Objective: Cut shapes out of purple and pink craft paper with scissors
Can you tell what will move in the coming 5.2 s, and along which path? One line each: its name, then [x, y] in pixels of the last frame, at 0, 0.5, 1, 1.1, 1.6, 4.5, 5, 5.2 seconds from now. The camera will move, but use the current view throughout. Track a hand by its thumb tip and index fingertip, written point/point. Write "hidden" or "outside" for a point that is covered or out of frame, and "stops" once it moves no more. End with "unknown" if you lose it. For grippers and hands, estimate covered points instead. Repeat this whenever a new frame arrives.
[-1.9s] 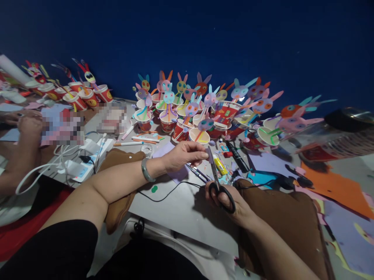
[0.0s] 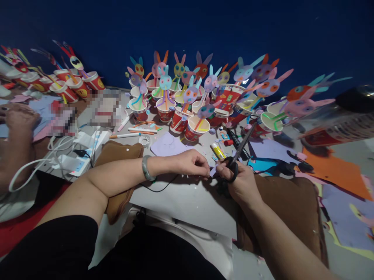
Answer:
black-handled scissors: [236, 157] [234, 159] [222, 161] [220, 160] [227, 158] [356, 197] outside outside
small purple paper piece: [213, 171] [212, 169] [212, 153] [212, 151] [212, 155] [206, 145] [205, 139] [205, 136]
left hand: [212, 176]/[208, 177] [215, 173]/[212, 171] [218, 153]/[209, 154] [217, 151]/[208, 153] [218, 157]/[209, 157] [209, 146]/[204, 148] [208, 142]/[201, 143] [208, 139]/[201, 141]
right hand: [215, 164]/[219, 169] [212, 166]/[216, 169] [210, 174]/[213, 173] [209, 175]/[210, 174] [212, 170]/[214, 172] [371, 177]/[330, 194] outside outside

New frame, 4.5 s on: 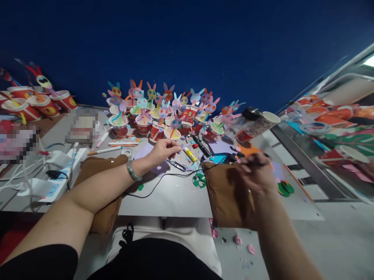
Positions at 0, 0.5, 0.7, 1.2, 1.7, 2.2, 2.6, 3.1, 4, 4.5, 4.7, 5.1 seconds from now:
black-handled scissors: [255, 163] [291, 180] [318, 223] [189, 151] [198, 140] [203, 140] [201, 142] [197, 144] [192, 148] [184, 153] stops
small purple paper piece: [181, 148] [179, 143] [179, 141] [176, 139] [176, 137] [177, 140] [184, 148] [184, 154] [181, 146] stops
left hand: [182, 148]/[179, 150] [182, 144]/[177, 146] [181, 142]/[177, 144] [178, 140]/[173, 142] [178, 139]/[174, 141] [179, 140]/[175, 142] [186, 149]/[181, 151] [187, 155]/[183, 157] [184, 145]/[179, 148] [182, 144]/[178, 146] stops
right hand: [255, 150]/[247, 164] [296, 168]/[282, 181] [339, 203]/[316, 214] [185, 153]/[193, 156] [189, 146]/[193, 152] [195, 144]/[193, 149] [188, 149]/[187, 149] [183, 153]/[187, 155] [181, 158]/[186, 157] [180, 165]/[179, 164] [180, 165]/[179, 164] [179, 164]/[182, 166]

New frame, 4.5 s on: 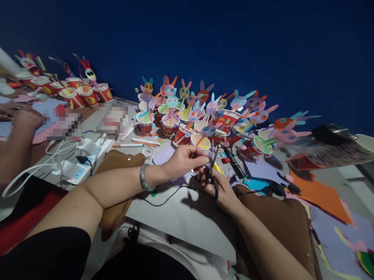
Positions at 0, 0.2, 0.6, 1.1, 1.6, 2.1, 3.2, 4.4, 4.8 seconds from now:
black-handled scissors: [212, 170] [211, 170] [210, 169] [211, 169] [211, 169] [211, 170] [235, 169] hidden hidden
small purple paper piece: [209, 159] [209, 159] [208, 160] [208, 160] [208, 160] [207, 162] [215, 183] hidden hidden
left hand: [213, 160]/[206, 160] [212, 160]/[207, 160] [213, 159]/[206, 161] [211, 159]/[206, 160] [211, 159]/[205, 161] [213, 161]/[204, 161] [221, 183]/[212, 184] unknown
right hand: [205, 185]/[202, 181] [205, 186]/[203, 181] [204, 184]/[205, 184] [206, 182]/[206, 185] [207, 184]/[207, 185] [208, 186]/[209, 187] [218, 181]/[213, 175] unknown

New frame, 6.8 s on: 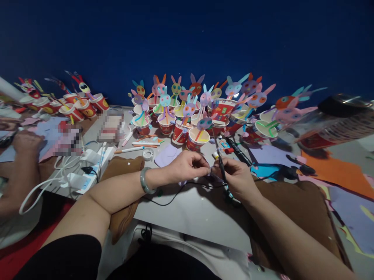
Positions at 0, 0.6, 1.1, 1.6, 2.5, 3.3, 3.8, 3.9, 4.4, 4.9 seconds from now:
black-handled scissors: [221, 164] [216, 162] [212, 164] stops
small purple paper piece: [210, 170] [207, 152] [206, 152] [206, 152] [204, 151] stops
left hand: [210, 171]/[208, 171] [210, 153]/[205, 155] [208, 154]/[204, 154] [207, 153]/[203, 155] [208, 152]/[201, 154] [205, 152]/[202, 153] stops
right hand: [208, 167]/[217, 172] [214, 178]/[210, 175] [210, 182]/[208, 179] [208, 181]/[210, 180] [208, 178]/[212, 181] [206, 180]/[210, 181] [206, 178]/[211, 181] stops

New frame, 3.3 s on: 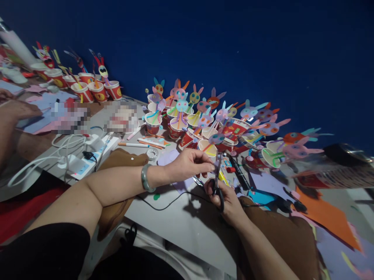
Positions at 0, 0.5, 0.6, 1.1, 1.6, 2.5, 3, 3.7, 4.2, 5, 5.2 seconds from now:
black-handled scissors: [216, 180] [217, 180] [216, 180] [216, 180] [217, 181] [217, 182] [242, 175] [233, 181] [227, 176] [219, 183] [209, 182]
small purple paper piece: [215, 166] [215, 166] [215, 167] [214, 167] [213, 167] [210, 166] [210, 167] [211, 175] [213, 177] hidden hidden
left hand: [217, 168]/[212, 168] [217, 167]/[211, 168] [218, 167]/[211, 168] [216, 167]/[211, 169] [216, 167]/[210, 168] [212, 168]/[206, 167] [211, 167]/[207, 167] [213, 175]/[208, 174] [216, 178]/[211, 177] [163, 166]/[164, 166] [155, 174]/[154, 174]
right hand: [212, 195]/[211, 196] [211, 194]/[212, 196] [211, 194]/[212, 196] [211, 193]/[212, 196] [212, 193]/[214, 197] [214, 194]/[215, 198] [241, 188]/[229, 194] [242, 195]/[226, 200] [212, 183]/[215, 186] [214, 184]/[221, 189] [206, 186]/[211, 188]

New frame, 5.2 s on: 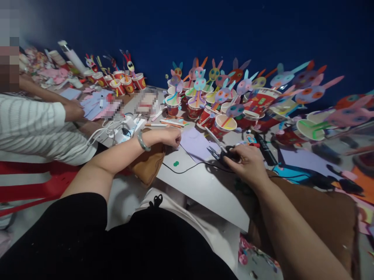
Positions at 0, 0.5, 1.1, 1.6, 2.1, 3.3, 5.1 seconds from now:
black-handled scissors: [226, 152] [222, 152] [228, 146] [217, 156] [241, 149] [260, 149] [306, 92]
purple paper sheet: [196, 145] [196, 145] [196, 145] [199, 148] [199, 146] [149, 203] [245, 168]
left hand: [176, 147]/[174, 147] [174, 143]/[175, 142] [192, 143]/[192, 133] [192, 142]/[196, 135] [188, 138]/[191, 135] [144, 203]/[163, 244] [229, 160]/[226, 159]
right hand: [223, 155]/[228, 157] [220, 155]/[227, 157] [228, 154]/[232, 154] [224, 163]/[223, 160] [243, 157]/[247, 155] [262, 155]/[266, 154] [290, 103]/[293, 106]

